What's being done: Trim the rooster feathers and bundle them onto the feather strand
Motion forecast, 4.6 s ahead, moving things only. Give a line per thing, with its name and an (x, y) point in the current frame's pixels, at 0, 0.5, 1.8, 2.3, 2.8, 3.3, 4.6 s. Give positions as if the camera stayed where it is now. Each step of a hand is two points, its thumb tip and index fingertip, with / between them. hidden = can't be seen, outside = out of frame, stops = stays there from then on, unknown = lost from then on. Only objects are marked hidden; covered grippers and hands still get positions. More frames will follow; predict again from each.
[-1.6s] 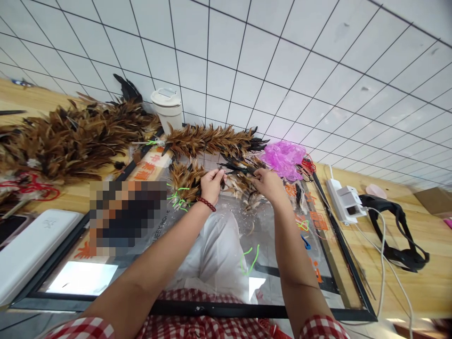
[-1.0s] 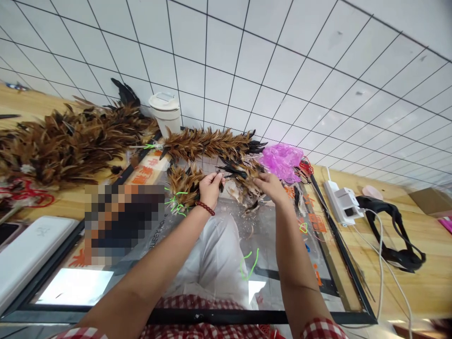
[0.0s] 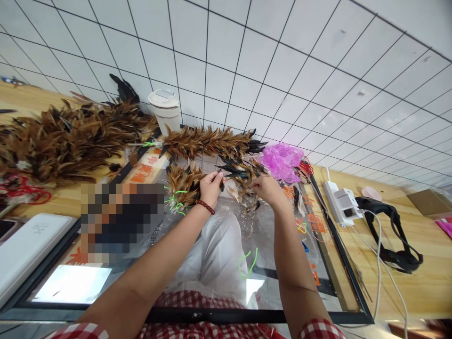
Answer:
small bunch of rooster feathers: (220, 185) (230, 191) (231, 193) (224, 187) (226, 187) (231, 188) (230, 188)
brown rooster feather: (248, 186) (242, 191) (239, 190) hidden hidden hidden hidden
brown rooster feather: hidden hidden hidden (239, 195) (235, 196) (238, 189) (235, 181)
left hand: (224, 172)/(225, 176) (239, 183)/(237, 186) (241, 188)/(239, 192) (232, 177)/(232, 180) (233, 177)/(232, 180) (238, 183)/(238, 184) (238, 182)/(236, 187)
right hand: (257, 187)/(251, 189) (248, 190)/(247, 192) (239, 184)/(235, 185) (242, 197)/(242, 196) (240, 201)/(241, 201) (247, 194)/(242, 193) (245, 180)/(234, 173)

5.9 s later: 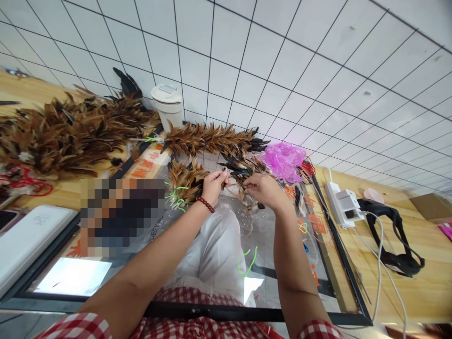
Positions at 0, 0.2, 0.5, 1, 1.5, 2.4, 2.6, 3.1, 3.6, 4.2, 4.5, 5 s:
small bunch of rooster feathers: (224, 181) (224, 182) (224, 183) (224, 182) (231, 184) (232, 184) (231, 185) (231, 184) (232, 186) (226, 182) (228, 183) (231, 184)
brown rooster feather: hidden hidden (245, 193) (246, 184) (238, 179) (237, 179) (236, 180) (236, 179) (236, 179) hidden hidden hidden
dark rooster feather: hidden hidden hidden hidden hidden hidden hidden hidden hidden hidden (239, 191) (237, 178)
left hand: (229, 171)/(229, 177) (230, 171)/(229, 176) (229, 171)/(229, 176) (230, 172)/(231, 177) (240, 181)/(239, 185) (241, 184)/(238, 190) (240, 185)/(239, 190) (242, 185)/(240, 190) (239, 178)/(240, 181) (232, 173)/(232, 176) (234, 176)/(234, 178) (239, 181)/(236, 187)
right hand: (250, 187)/(244, 187) (256, 188)/(250, 189) (251, 195)/(247, 197) (256, 183)/(248, 184) (245, 182)/(237, 175) (240, 179)/(235, 175) (240, 181)/(235, 177) (239, 181)/(236, 179) (239, 179)/(239, 180) (238, 197)/(241, 195) (243, 193)/(239, 196) (242, 180)/(238, 173)

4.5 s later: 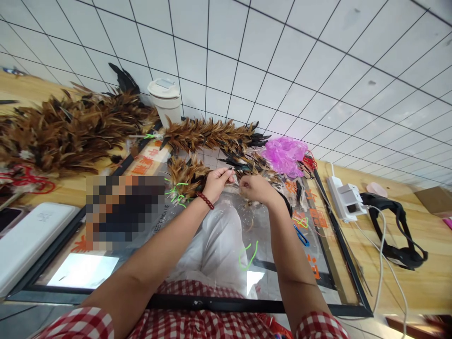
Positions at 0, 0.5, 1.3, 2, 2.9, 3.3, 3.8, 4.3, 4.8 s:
dark rooster feather: (239, 186) (236, 173) (240, 174) hidden hidden hidden hidden hidden hidden
dark rooster feather: hidden hidden hidden (241, 184) (243, 178) (235, 178) (238, 175) stops
left hand: (234, 171)/(234, 174) (239, 176)/(236, 182) (239, 176)/(238, 181) (229, 166)/(229, 172) (238, 174)/(237, 178) (237, 175)/(237, 178) (238, 174)/(237, 179) (240, 177)/(238, 183) (237, 173)/(236, 178)
right hand: (243, 188)/(240, 191) (242, 175)/(238, 168) (242, 171)/(237, 169) (244, 186)/(244, 187) (247, 178)/(243, 174) (232, 186)/(228, 182) (243, 174)/(241, 177) (242, 173)/(238, 165) (242, 179)/(241, 179)

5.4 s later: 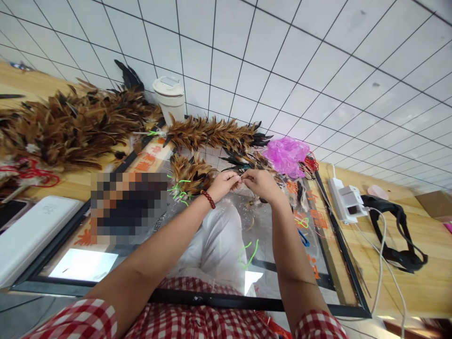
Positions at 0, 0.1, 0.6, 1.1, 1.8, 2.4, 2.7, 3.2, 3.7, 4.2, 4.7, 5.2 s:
small bunch of rooster feathers: (235, 181) (235, 180) (232, 179) (232, 178) (234, 179) (235, 180) (234, 180) (227, 172) (237, 180) (236, 180) (235, 178) (237, 181)
thin brown rooster feather: hidden (245, 178) (247, 174) (244, 169) (245, 173) (245, 175) (245, 173) (257, 181) (241, 175) (243, 176) (241, 173) (244, 176)
left hand: (242, 177)/(241, 183) (241, 175)/(239, 181) (238, 172)/(237, 177) (239, 171)/(237, 176) (241, 173)/(240, 180) (241, 175)/(240, 180) (241, 174)/(240, 180) (231, 168)/(234, 172) (244, 173)/(241, 179) (244, 175)/(239, 183) (242, 173)/(241, 178) (246, 178)/(245, 183)
right hand: (247, 181)/(243, 182) (249, 180)/(246, 179) (252, 179)/(250, 176) (250, 172)/(250, 170) (250, 174)/(249, 168) (249, 174)/(247, 168) (250, 172)/(249, 170) (260, 178)/(258, 177) (242, 174)/(238, 171) (245, 173)/(242, 175) (246, 173)/(238, 169) (245, 175)/(239, 174)

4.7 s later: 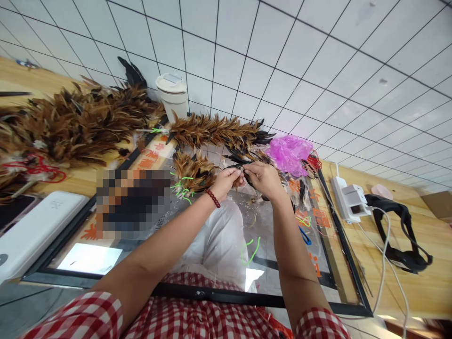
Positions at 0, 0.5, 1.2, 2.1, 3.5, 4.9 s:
pale-quilled rooster feather: hidden hidden hidden (253, 156) (253, 173) (245, 172)
right hand: (248, 171)/(240, 167) (247, 172)/(241, 171) (252, 178)/(238, 169) (254, 152)/(252, 150) (257, 167)/(258, 159) (250, 171)/(248, 174)

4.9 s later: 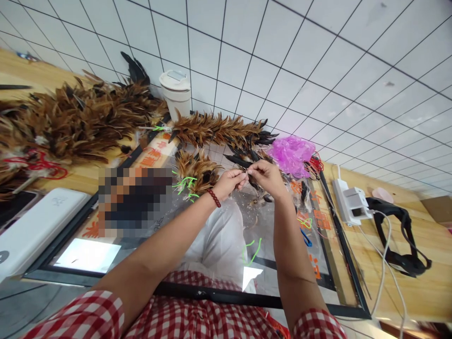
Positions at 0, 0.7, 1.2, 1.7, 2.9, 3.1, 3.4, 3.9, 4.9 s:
pale-quilled rooster feather: (248, 172) (261, 172) (238, 168) (253, 170) (252, 171) (253, 169) (235, 173) (235, 174) (246, 171)
left hand: (249, 174)/(247, 179) (242, 166)/(241, 172) (241, 165)/(239, 169) (239, 164)/(237, 170) (243, 168)/(243, 172) (243, 167)/(241, 173) (241, 166)/(239, 169) (241, 164)/(239, 169) (246, 170)/(244, 176)
right hand: (253, 172)/(251, 174) (263, 171)/(263, 172) (244, 171)/(237, 172) (259, 169)/(258, 168) (259, 167)/(258, 166) (261, 162)/(261, 161) (242, 176)/(235, 179) (240, 183)/(235, 186) (247, 171)/(248, 170)

